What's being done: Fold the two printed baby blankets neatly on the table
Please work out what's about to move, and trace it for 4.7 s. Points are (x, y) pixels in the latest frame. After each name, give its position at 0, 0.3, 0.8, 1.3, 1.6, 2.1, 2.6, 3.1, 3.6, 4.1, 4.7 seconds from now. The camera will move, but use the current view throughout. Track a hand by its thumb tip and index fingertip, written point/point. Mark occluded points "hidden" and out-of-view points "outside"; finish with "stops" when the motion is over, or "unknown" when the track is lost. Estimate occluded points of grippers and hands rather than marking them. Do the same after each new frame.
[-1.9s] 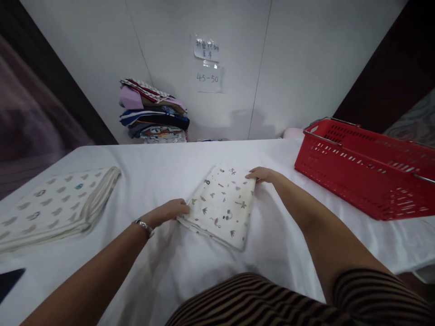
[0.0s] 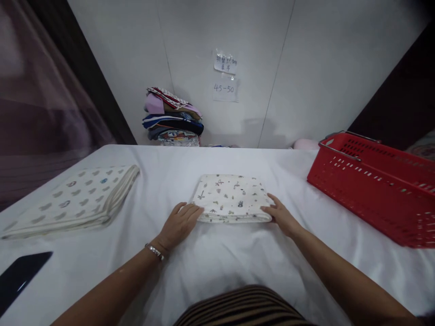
white baby blanket with small mixed prints: (232, 197) (236, 204) (236, 206) (240, 203) (242, 201) (237, 189) (235, 183) (233, 187) (235, 75) (235, 226) (229, 187)
left hand: (192, 217)/(205, 211) (201, 231)/(212, 226) (206, 235)/(210, 224) (237, 228)/(236, 207) (219, 219)/(225, 200) (194, 172)/(194, 167) (205, 143)/(204, 141) (207, 131)/(205, 130) (185, 41)/(173, 27) (182, 285)/(200, 281) (206, 166)/(204, 163)
right hand: (262, 206)/(267, 194) (269, 216)/(273, 204) (270, 217)/(271, 203) (269, 189)/(266, 189) (267, 175)/(265, 176) (271, 165)/(267, 156) (259, 138)/(263, 140) (254, 128)/(258, 131) (297, 63)/(294, 65) (295, 268)/(283, 259) (256, 165)/(259, 169)

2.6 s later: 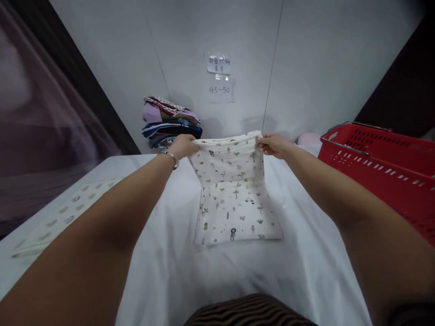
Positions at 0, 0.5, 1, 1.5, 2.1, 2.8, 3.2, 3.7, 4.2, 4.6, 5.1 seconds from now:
white baby blanket with small mixed prints: (233, 188) (231, 192) (216, 78) (231, 236) (227, 192) (228, 196) (223, 195) stops
left hand: (199, 149)/(198, 147) (201, 136)/(199, 136) (157, 49)/(145, 36) (176, 304)/(195, 300) (201, 173)/(200, 169) (204, 175)/(200, 175) (193, 184)/(192, 190) (195, 212)/(191, 222) (193, 214)/(194, 222) (192, 213)/(195, 221) (193, 212)/(195, 218)
right hand: (254, 140)/(259, 141) (250, 129)/(253, 131) (282, 57)/(280, 59) (299, 281)/(285, 271) (254, 168)/(258, 171) (250, 173)/(251, 170) (236, 194)/(235, 184) (218, 211)/(218, 200) (200, 199)/(199, 192) (195, 190)/(194, 183) (254, 186)/(253, 179)

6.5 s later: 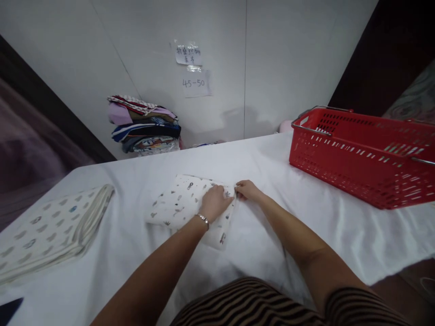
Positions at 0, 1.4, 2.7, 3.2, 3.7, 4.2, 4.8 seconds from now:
white baby blanket with small mixed prints: (192, 206) (203, 211) (201, 212) (200, 210) (200, 209) (203, 210) (198, 210)
left hand: (231, 197)/(224, 193) (193, 186)/(201, 179) (193, 190)/(202, 184) (192, 188)/(196, 184) (199, 185)/(201, 180) (208, 181)/(202, 179) (203, 190)/(198, 179)
right hand: (234, 189)/(233, 188) (231, 193)/(230, 182) (230, 196)/(225, 185) (229, 193)/(230, 180) stops

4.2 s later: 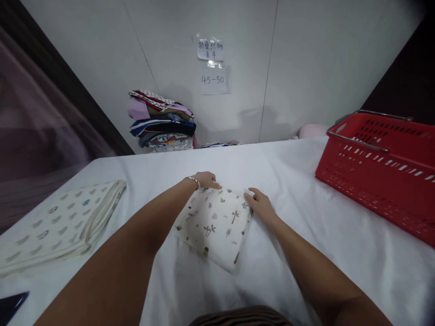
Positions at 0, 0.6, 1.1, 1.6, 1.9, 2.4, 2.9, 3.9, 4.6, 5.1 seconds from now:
white baby blanket with small mixed prints: (214, 224) (209, 223) (201, 225) (201, 225) (201, 225) (201, 225) (201, 225) (201, 225) (204, 224) (214, 218)
left hand: (221, 188)/(215, 184) (215, 197)/(210, 184) (201, 197)/(196, 186) (204, 210)/(201, 195) (205, 212)/(202, 197) (171, 210)/(169, 214) (174, 205)/(172, 198) (192, 204)/(188, 193) (180, 232)/(181, 233) (189, 197)/(186, 190)
right hand: (247, 194)/(248, 190) (247, 196)/(249, 191) (216, 224)/(221, 204) (218, 233)/(222, 214) (208, 266)/(205, 236) (209, 266)/(207, 237) (202, 247)/(203, 222) (214, 192)/(216, 182) (231, 194)/(239, 193) (249, 214)/(246, 220)

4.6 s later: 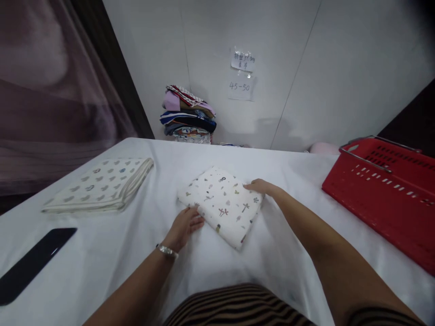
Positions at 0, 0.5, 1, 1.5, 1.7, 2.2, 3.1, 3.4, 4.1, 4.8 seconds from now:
white baby blanket with small mixed prints: (222, 204) (230, 201) (232, 200) (233, 200) (232, 199) (231, 198) (229, 197) (229, 199) stops
left hand: (200, 207)/(199, 209) (208, 182)/(206, 176) (251, 223)/(254, 214) (251, 226)/(256, 218) (253, 209)/(252, 209) (248, 186)/(241, 185) (247, 184)/(242, 181) (246, 182)/(242, 181) (230, 203)/(228, 191) (222, 178)/(217, 170)
right hand: (244, 186)/(250, 188) (259, 204)/(255, 210) (261, 217)/(255, 215) (260, 215)/(253, 216) (257, 218)/(251, 215) (257, 219)/(250, 214) (258, 217)/(251, 213) (258, 217)/(251, 213) (254, 214)/(252, 196) (235, 211)/(239, 197)

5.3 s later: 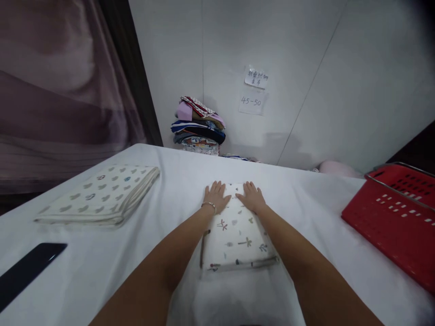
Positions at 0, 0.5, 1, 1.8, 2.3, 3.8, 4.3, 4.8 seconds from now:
white baby blanket with small mixed prints: (237, 226) (238, 225) (238, 229) (231, 244) (231, 242) (233, 233) (233, 233) (229, 233)
left hand: (229, 195)/(224, 184) (220, 202)/(214, 188) (218, 241)/(207, 226) (198, 265)/(200, 248) (188, 267)/(193, 259) (217, 262)/(221, 243) (209, 241)/(206, 225) (206, 229)/(200, 220)
right hand: (236, 193)/(242, 183) (256, 210)/(261, 199) (267, 234)/(274, 224) (264, 282)/(254, 266) (265, 287)/(253, 270) (241, 202)/(250, 191) (260, 226)/(267, 214) (261, 243)/(256, 250)

